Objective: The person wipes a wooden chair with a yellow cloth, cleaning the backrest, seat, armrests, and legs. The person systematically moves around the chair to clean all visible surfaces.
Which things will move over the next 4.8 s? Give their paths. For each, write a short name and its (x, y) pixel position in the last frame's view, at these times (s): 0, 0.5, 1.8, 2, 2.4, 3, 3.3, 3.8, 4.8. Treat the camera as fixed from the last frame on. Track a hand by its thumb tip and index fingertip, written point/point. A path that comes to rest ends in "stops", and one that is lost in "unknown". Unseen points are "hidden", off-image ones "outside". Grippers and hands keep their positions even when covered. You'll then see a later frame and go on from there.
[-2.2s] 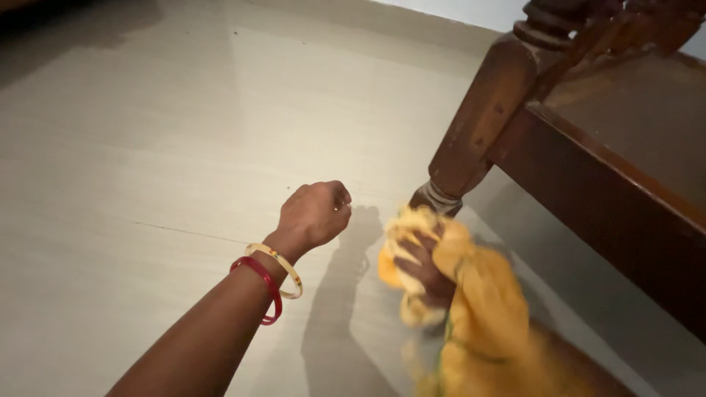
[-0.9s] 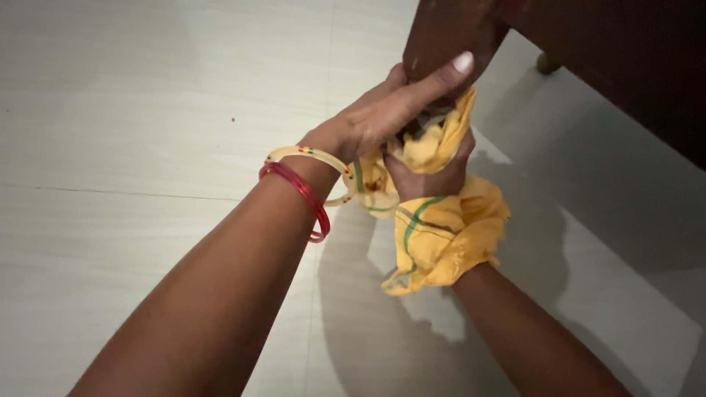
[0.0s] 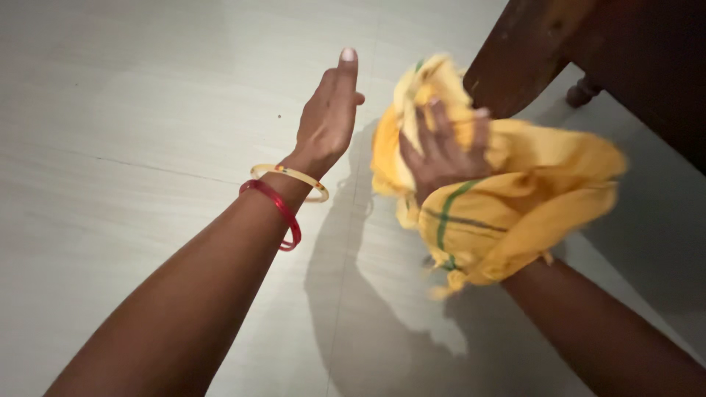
yellow cloth with green stripes: (485, 187) (416, 199) (489, 118) (543, 201) (653, 230) (509, 137) (488, 95) (539, 140) (458, 132)
left hand: (352, 58)/(353, 80) (346, 48)/(341, 85) (502, 32)/(528, 88) (515, 58)/(496, 87) (437, 63)/(438, 108) (404, 45)/(418, 87) (392, 42)/(408, 83) (387, 41)/(398, 78) (458, 91)/(445, 76)
right hand: (410, 162)/(406, 136) (387, 186)/(380, 161) (456, 161)/(513, 95) (550, 183)/(591, 164) (634, 213)/(665, 192) (557, 183)/(583, 158) (532, 184)/(555, 160) (530, 158)/(550, 141) (468, 120)/(471, 93)

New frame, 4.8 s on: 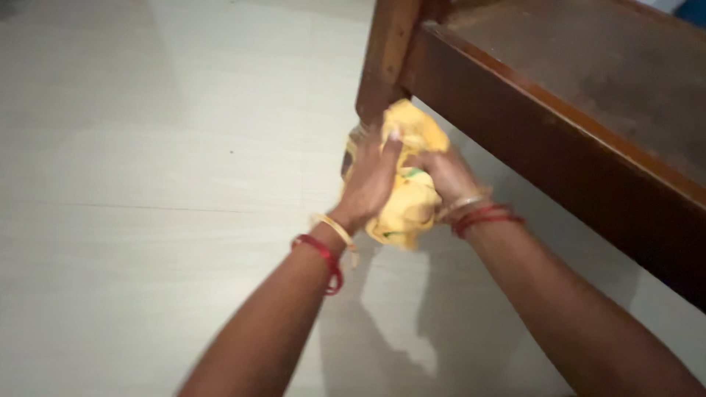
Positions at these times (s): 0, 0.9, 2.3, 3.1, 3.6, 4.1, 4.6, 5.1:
yellow cloth with green stripes: (406, 176) (379, 150) hidden hidden hidden hidden hidden hidden
left hand: (393, 142)/(380, 126) (390, 71)/(321, 66) unknown
right hand: (410, 166)/(407, 139) (396, 150)/(370, 52) unknown

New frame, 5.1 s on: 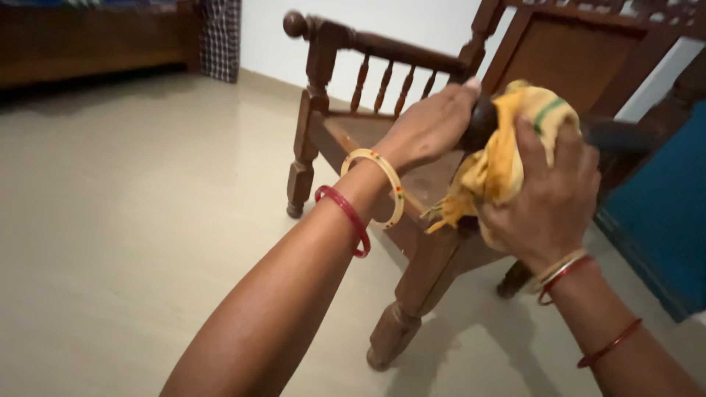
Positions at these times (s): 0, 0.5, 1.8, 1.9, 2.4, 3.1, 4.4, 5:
yellow cloth with green stripes: (513, 149) (475, 225) (464, 253) (492, 207) (466, 223) (508, 195) (417, 288) (433, 294)
left hand: (463, 87)/(461, 110) (349, 183)/(358, 196) (420, 155)/(449, 176) (417, 155)/(453, 182) (453, 154)/(464, 177) (451, 173)/(439, 191) (432, 177)/(438, 181) (426, 181)/(425, 188)
right hand: (476, 195)/(512, 130) (408, 227)/(409, 213) (458, 264)/(482, 224) (474, 206)/(528, 173) (454, 227)/(494, 197) (499, 181)/(528, 173) (397, 301)/(434, 265) (411, 291)/(446, 264)

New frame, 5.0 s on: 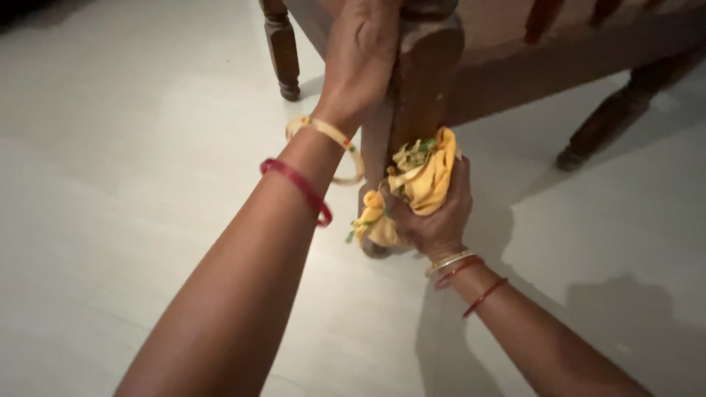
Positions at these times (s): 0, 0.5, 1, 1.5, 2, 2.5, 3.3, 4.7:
yellow cloth with green stripes: (414, 185) (419, 98) (374, 211) (374, 192) (377, 269) (364, 231) (362, 235) (357, 242)
left hand: outside/(403, 19) (278, 99)/(298, 102) (228, 132)/(262, 147) (234, 151)/(264, 164) (267, 169)/(287, 175) (338, 166)/(349, 168) (331, 172)/(339, 161) (273, 200)/(289, 212)
right hand: (381, 182)/(435, 143) (377, 142)/(440, 85) (366, 238)/(369, 187) (341, 215)/(330, 191) (357, 295)/(345, 264) (336, 218)/(371, 173) (345, 211)/(341, 178) (347, 275)/(343, 238)

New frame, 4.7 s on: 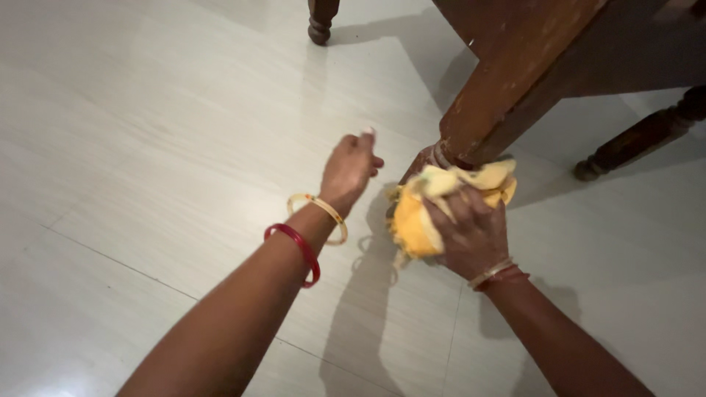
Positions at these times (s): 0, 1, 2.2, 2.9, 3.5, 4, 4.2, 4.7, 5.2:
yellow cloth with green stripes: (441, 204) (432, 225) outside outside outside outside outside outside (671, 7)
left hand: (371, 129)/(373, 148) (487, 148)/(440, 130) outside outside outside outside unknown
right hand: (414, 231)/(432, 194) (426, 219)/(446, 203) unknown

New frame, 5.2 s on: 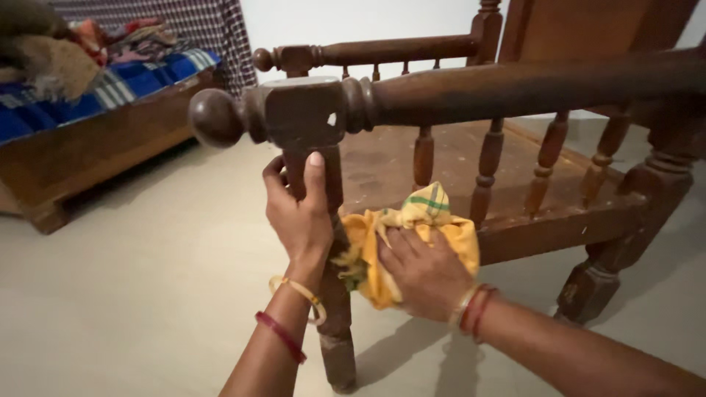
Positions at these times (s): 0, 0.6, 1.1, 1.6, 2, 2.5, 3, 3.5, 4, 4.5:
yellow cloth with green stripes: (408, 245) (428, 245) (433, 252) (472, 241) (509, 241) (495, 173) (512, 229) (551, 171) (557, 206) (602, 179)
left hand: (315, 154)/(290, 153) (313, 147)/(288, 148) (301, 150)/(282, 150) (293, 156)/(266, 152) (397, 212)/(358, 166) (450, 181)/(457, 202) (439, 183)/(434, 199) (426, 185)/(419, 204) (419, 185)/(412, 198) (425, 189)/(415, 200)
right hand: (389, 280)/(382, 241) (414, 291)/(408, 253) (426, 283)/(416, 261) (431, 286)/(453, 243) (492, 289)/(496, 242) (475, 170)/(517, 137) (499, 248)/(532, 203) (519, 178)/(566, 147) (548, 216)/(591, 184) (575, 198)/(620, 171)

